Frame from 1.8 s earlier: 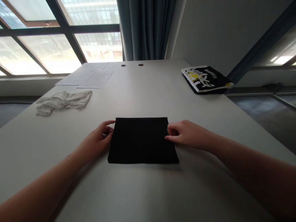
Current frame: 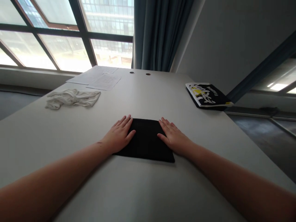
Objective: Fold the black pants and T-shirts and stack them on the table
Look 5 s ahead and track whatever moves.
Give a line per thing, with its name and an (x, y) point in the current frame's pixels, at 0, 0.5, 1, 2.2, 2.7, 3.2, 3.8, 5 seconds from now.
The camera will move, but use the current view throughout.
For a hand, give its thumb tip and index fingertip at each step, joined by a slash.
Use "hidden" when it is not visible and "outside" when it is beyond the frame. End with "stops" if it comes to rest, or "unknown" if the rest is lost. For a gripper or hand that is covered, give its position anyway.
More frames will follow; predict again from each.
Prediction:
folded black pants: (145, 139) (146, 141) (151, 136) (189, 82) (209, 92) (212, 93) stops
white T-shirt: (73, 99) (73, 99) (73, 99) (73, 99) (73, 99) (73, 99) (73, 99) (127, 110)
left hand: (134, 131)/(133, 119) (139, 144)/(147, 132) (140, 143)/(148, 132) (131, 131)/(131, 121) (131, 131)/(131, 121) (132, 131)/(131, 121) (123, 121)/(123, 113) (120, 115)/(121, 112)
right hand: (157, 134)/(156, 121) (162, 130)/(161, 124) (170, 128)/(171, 111) (201, 82)/(202, 66) (206, 103)/(222, 95) (211, 101)/(222, 96) (206, 100)/(205, 101) (149, 126)/(152, 129)

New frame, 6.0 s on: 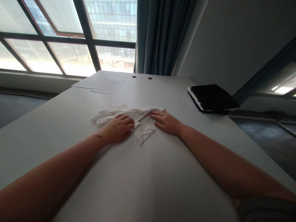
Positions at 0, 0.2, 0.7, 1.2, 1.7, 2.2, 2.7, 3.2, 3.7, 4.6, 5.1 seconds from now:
white T-shirt: (134, 120) (138, 126) (157, 150) (137, 138) (126, 135) (132, 125) (128, 125) (131, 124) (144, 118) (138, 110) (138, 111)
left hand: (131, 130)/(133, 130) (145, 148)/(146, 147) (144, 139)/(150, 133) (118, 120)/(119, 120) (89, 124)/(88, 119) (118, 118)/(117, 118) (102, 113)/(98, 113) (111, 116)/(107, 114) (124, 124)/(125, 120) (121, 109)/(122, 104) (119, 123)/(118, 124)
right hand: (156, 123)/(150, 116) (163, 118)/(158, 112) (163, 116)/(159, 113) (141, 155)/(144, 150) (159, 146)/(158, 151) (176, 102)/(175, 108) (168, 123)/(170, 125) (160, 121)/(156, 118) (171, 112)/(171, 111) (159, 108)/(157, 104) (158, 119)/(160, 123)

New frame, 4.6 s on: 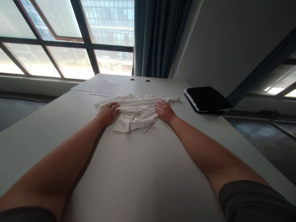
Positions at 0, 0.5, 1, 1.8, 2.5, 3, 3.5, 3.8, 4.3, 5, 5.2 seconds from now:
white T-shirt: (136, 112) (136, 113) (138, 131) (146, 143) (143, 138) (147, 146) (150, 159) (146, 156) (147, 163) (146, 145) (145, 147)
left hand: (120, 111)/(121, 107) (118, 125)/(117, 126) (93, 139)/(96, 159) (129, 168)/(139, 151) (118, 191)/(125, 183) (79, 203)/(95, 194) (97, 217)/(89, 220) (127, 200)/(139, 178) (134, 156)/(135, 144) (136, 105)/(133, 101) (133, 104)/(130, 101)
right hand: (157, 110)/(155, 106) (155, 121)/(157, 124) (189, 154)/(195, 158) (172, 124)/(171, 118) (186, 200)/(189, 197) (232, 203)/(227, 203) (218, 217)/(216, 220) (170, 203)/(160, 173) (160, 156)/(157, 140) (155, 106)/(156, 101) (155, 105)/(157, 101)

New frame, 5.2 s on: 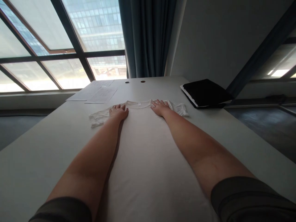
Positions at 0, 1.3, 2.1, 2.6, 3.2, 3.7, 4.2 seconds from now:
left hand: (127, 108)/(125, 105) (127, 108)/(126, 105) (119, 108)/(118, 106) (128, 106)/(127, 103) (129, 107)/(129, 103) (129, 106)/(127, 101) (100, 119)/(96, 114)
right hand: (151, 106)/(153, 101) (174, 108)/(174, 104) (168, 108)/(168, 104) (168, 108)/(168, 104) unknown

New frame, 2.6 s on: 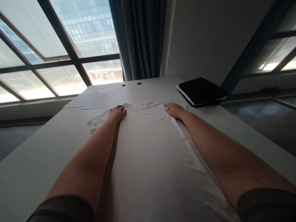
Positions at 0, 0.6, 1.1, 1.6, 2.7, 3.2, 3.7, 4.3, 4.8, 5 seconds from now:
white T-shirt: (149, 152) (149, 152) (150, 152) (141, 154) (141, 156) stops
left hand: (125, 109)/(124, 106) (127, 110)/(127, 106) (127, 109)/(124, 104) (99, 124)/(94, 120) (90, 124)/(87, 124) (103, 122)/(102, 118) (92, 124)/(85, 123) (90, 121)/(86, 122) (90, 122)/(84, 117) (90, 122)/(87, 119)

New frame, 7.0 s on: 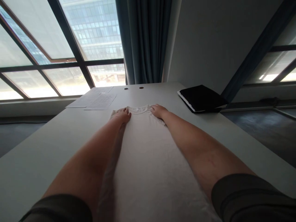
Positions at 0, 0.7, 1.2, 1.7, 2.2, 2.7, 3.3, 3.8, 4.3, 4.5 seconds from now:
white T-shirt: (145, 155) (146, 157) (146, 157) (145, 158) (143, 160) (140, 168) (128, 176) (129, 177) (131, 212) (152, 179)
right hand: (150, 109)/(151, 107) (156, 109)/(158, 106) (147, 112)/(149, 106) (147, 111)/(149, 106) (147, 112)/(149, 106) (149, 112)/(150, 106) (103, 119)/(107, 117) (103, 116)/(107, 114) unknown

